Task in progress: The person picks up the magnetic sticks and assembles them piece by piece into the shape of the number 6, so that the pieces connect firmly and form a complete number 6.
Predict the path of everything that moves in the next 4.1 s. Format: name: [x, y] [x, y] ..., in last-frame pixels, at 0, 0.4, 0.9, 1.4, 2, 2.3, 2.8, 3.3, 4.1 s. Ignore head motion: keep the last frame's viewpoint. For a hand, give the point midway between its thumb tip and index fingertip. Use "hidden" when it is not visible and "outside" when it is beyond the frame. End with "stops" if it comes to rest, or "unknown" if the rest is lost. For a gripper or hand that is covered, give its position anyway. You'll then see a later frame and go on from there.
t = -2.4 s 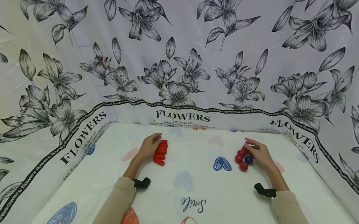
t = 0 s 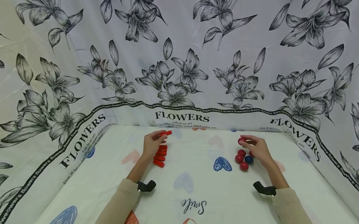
red magnetic stick: [166, 134] [171, 135] [176, 137] [181, 140] [190, 147] [193, 151] [195, 155] [197, 158] [199, 157]
red magnetic ball: [242, 141] [237, 142] [231, 143] [224, 144] [214, 148] [210, 151] [207, 156] stops
left hand: [161, 133] [166, 134] [171, 136] [177, 139] [186, 147] [189, 151] [191, 155] stops
right hand: [238, 139] [234, 140] [227, 142] [220, 143] [210, 146] [206, 151] [202, 156] stops

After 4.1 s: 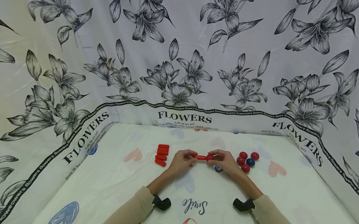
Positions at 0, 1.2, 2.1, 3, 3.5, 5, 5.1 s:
red magnetic ball: [255, 156] [255, 156] [255, 156] [261, 153] [258, 147] [213, 155] [210, 155]
right hand: [205, 158] [246, 142] [253, 153] [257, 151] [255, 146] [210, 153] [207, 155]

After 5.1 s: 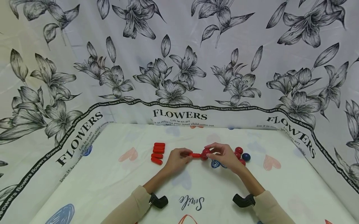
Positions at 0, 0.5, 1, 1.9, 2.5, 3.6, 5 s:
red magnetic ball: [206, 152] [193, 165] [192, 167] [192, 167] [192, 167] [191, 162] [189, 154]
left hand: [189, 155] [188, 155] [188, 155] [189, 156] [187, 155] [191, 165] [187, 154]
right hand: [202, 152] [190, 166] [194, 159] [195, 156] stops

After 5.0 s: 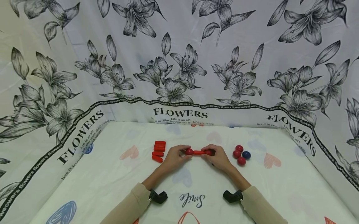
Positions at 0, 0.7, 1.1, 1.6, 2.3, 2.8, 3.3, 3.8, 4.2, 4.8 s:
red magnetic stick: [160, 142] [160, 142] [160, 142] [160, 142] [154, 136] [152, 136] [152, 136] [156, 134] [164, 135] [175, 141]
left hand: [187, 152] [180, 143] [160, 136] [156, 141] [149, 134] [146, 136] [151, 135] [154, 135] [161, 138] [173, 144]

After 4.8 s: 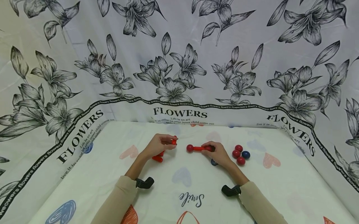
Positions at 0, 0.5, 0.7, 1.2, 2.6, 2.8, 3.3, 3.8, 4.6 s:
red magnetic stick: [174, 141] [178, 144] [180, 146] [184, 151] [188, 155] stops
left hand: [172, 143] [176, 147] [177, 149] [182, 155] [188, 159] stops
right hand: [198, 150] [198, 150] [198, 150] [198, 150] [198, 149] [201, 148] [221, 137] [236, 140] [235, 146]

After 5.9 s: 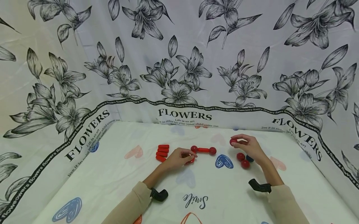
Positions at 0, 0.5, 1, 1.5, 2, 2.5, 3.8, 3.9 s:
red magnetic ball: [233, 142] [224, 145] [210, 155] [200, 165] [194, 165] [193, 165] stops
right hand: [229, 141] [218, 145] [204, 156] [196, 165] [191, 166] stops

